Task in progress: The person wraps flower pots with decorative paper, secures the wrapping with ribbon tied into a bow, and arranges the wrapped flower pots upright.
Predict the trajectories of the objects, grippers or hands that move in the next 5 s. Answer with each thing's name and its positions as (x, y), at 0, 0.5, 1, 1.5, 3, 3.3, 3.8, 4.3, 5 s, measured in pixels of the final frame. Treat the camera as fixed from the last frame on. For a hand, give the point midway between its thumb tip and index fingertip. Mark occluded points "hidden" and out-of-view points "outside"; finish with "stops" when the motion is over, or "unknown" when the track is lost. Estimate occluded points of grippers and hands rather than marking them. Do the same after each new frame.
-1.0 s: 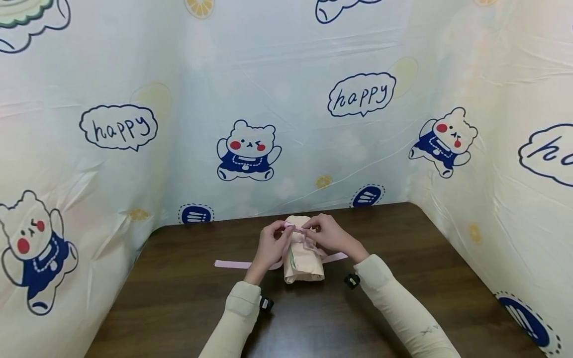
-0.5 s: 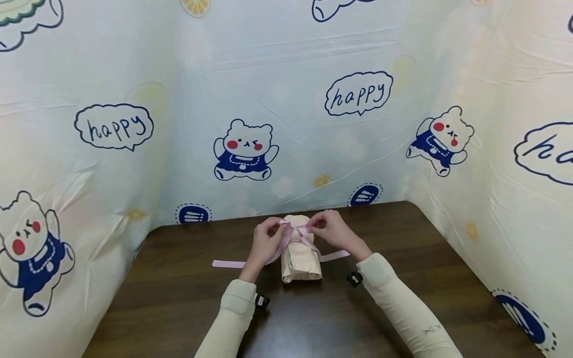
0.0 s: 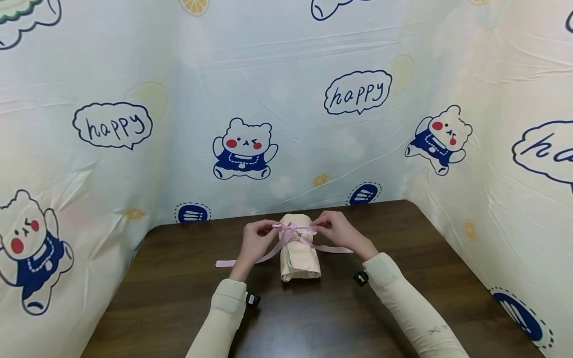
pink ribbon: (292, 229) (292, 234) (293, 238) (294, 240) (295, 240) stops
left hand: (271, 227) (263, 231) (260, 239) (257, 249) (247, 252) (251, 254) (267, 247) (277, 247) (283, 241)
right hand: (304, 229) (311, 239) (318, 244) (322, 246) (326, 246) (326, 248) (314, 247) (302, 248) (297, 244)

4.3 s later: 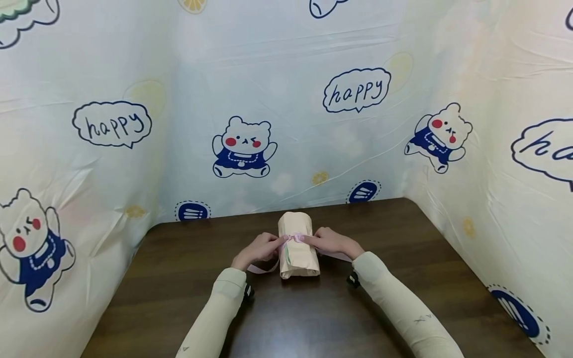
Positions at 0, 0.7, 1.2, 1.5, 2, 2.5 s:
paper-wrapped flower pot: (298, 245) (298, 239) (294, 231) stops
pink ribbon: (296, 238) (298, 238) (297, 240) (296, 242) (299, 246) (298, 249)
left hand: (277, 245) (282, 239) (281, 228) (280, 230) (284, 236) (284, 238)
right hand: (302, 246) (296, 242) (292, 237) (292, 238) (294, 242) (294, 243)

